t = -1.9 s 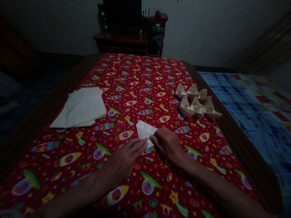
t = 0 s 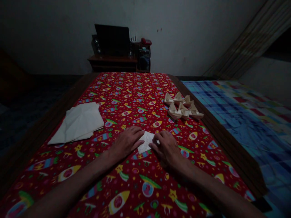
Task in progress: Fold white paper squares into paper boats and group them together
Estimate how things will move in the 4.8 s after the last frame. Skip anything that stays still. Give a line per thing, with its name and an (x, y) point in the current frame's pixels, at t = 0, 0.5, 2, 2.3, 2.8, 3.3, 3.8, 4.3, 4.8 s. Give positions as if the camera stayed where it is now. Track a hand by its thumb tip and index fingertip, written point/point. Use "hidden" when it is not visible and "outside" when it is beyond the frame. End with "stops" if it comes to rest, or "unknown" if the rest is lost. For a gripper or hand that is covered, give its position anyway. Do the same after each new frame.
folded white paper: (146, 141) (146, 140) (146, 140) (145, 139) (145, 140) (145, 140) (145, 140) (141, 126) (142, 132)
left hand: (144, 141)/(146, 133) (142, 139)/(143, 131) (139, 140)/(143, 139) (134, 148)/(145, 141) (134, 150)/(140, 138) (139, 136)/(141, 130) (138, 137)/(133, 135) (129, 128)/(132, 128) (134, 138)/(136, 139)
right hand: (152, 144)/(155, 143) (153, 142)/(156, 139) (155, 149)/(151, 145) (158, 153)/(148, 146) (159, 159)/(153, 148) (155, 145)/(158, 144) (155, 145)/(158, 140) (152, 127)/(152, 129) (152, 137)/(152, 138)

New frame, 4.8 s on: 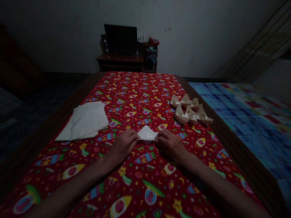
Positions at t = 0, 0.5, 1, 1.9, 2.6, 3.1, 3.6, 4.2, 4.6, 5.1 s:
folded white paper: (146, 134) (146, 133) (146, 134) (146, 133) (142, 134) (142, 131) (140, 129) (145, 136) (142, 134) (144, 138)
left hand: (138, 141)/(140, 141) (136, 134)/(132, 139) (135, 134)/(135, 130) (131, 149)/(144, 139) (122, 144)/(131, 136) (130, 141)/(133, 130) (139, 132)/(143, 135) (137, 132)/(142, 129) (138, 130)/(143, 124) (135, 138)/(144, 132)
right hand: (156, 141)/(156, 141) (157, 134)/(160, 138) (157, 134)/(160, 138) (160, 146)/(151, 140) (146, 141)/(146, 142) (148, 136)/(148, 138) (147, 134)/(147, 136) (152, 131)/(148, 128) (150, 135)/(143, 125) (151, 138)/(147, 134)

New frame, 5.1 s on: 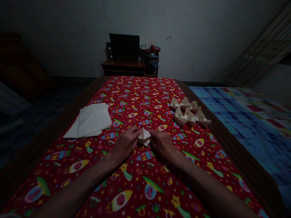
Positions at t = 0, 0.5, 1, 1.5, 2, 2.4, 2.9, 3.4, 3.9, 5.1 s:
left hand: (136, 137)/(145, 131) (143, 142)/(147, 136) (141, 143)/(148, 135) (142, 144)/(147, 138) (143, 145)/(146, 141) (144, 146)/(147, 141) (144, 145)/(146, 142) (143, 143)/(143, 144) (141, 140)/(139, 141) (145, 145)/(147, 135)
right hand: (152, 137)/(148, 134) (152, 140)/(150, 140) (151, 142)/(150, 142) (152, 144)/(149, 142) (151, 145)/(148, 144) (152, 147)/(148, 147) (151, 148)/(148, 139) (149, 143)/(148, 143) (150, 136)/(152, 139) (150, 135)/(151, 137)

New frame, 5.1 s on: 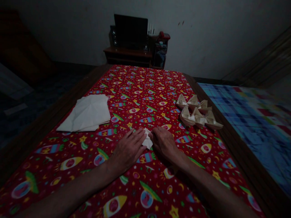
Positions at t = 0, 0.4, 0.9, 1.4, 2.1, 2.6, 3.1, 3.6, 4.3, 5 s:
left hand: (145, 147)/(148, 136) (146, 152)/(149, 137) (147, 151)/(148, 138) (138, 151)/(143, 139) (135, 140)/(140, 136) (138, 135)/(135, 139) (144, 128)/(145, 125) (140, 132)/(145, 127) (139, 138)/(141, 141) (141, 140)/(142, 140)
right hand: (151, 135)/(153, 137) (150, 134)/(152, 136) (157, 143)/(151, 136) (157, 150)/(151, 140) (150, 140)/(145, 137) (149, 139)/(148, 139) (153, 128)/(152, 134) (149, 138)/(149, 136) (151, 143)/(145, 143) (149, 147)/(144, 146)

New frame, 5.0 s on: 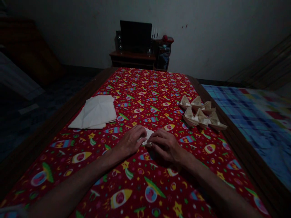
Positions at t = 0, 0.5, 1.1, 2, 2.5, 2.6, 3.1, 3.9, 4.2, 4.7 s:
folded white paper: (148, 137) (147, 136) (144, 133) (144, 131) (144, 131) (143, 131) (144, 133) (142, 134) (142, 133) (142, 131)
left hand: (145, 138)/(146, 138) (146, 149)/(148, 141) (140, 138)/(139, 140) (140, 141)/(147, 135) (143, 145)/(148, 135) (143, 145)/(148, 136) (135, 147)/(140, 138) (137, 133)/(141, 132) (137, 133)/(143, 131) (142, 134)/(145, 126)
right hand: (153, 145)/(148, 144) (149, 151)/(147, 144) (150, 136)/(150, 138) (147, 131)/(151, 133) (147, 131)/(150, 131) (147, 133)/(147, 132) (158, 141)/(151, 134) (146, 136)/(148, 140) (148, 137)/(147, 140) (148, 135)/(143, 131)

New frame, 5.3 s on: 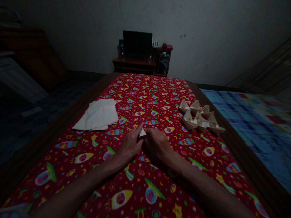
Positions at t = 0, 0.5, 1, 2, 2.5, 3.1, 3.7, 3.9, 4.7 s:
folded white paper: (143, 133) (144, 136) (145, 138) (145, 138) (145, 138) (145, 138) (145, 143) (146, 144) (147, 146)
left hand: (141, 137)/(146, 122) (139, 136)/(144, 127) (141, 139)/(146, 134) (139, 154)/(146, 146) (138, 154)/(147, 144) (141, 142)/(146, 134) (144, 136)/(143, 136) (146, 136)/(146, 136) (144, 139)/(144, 140)
right hand: (147, 137)/(145, 135) (148, 137)/(147, 137) (150, 140)/(147, 135) (153, 147)/(146, 141) (153, 147)/(145, 140) (151, 138)/(147, 135) (146, 137)/(147, 137) (147, 135)/(147, 136) (148, 137)/(149, 140)

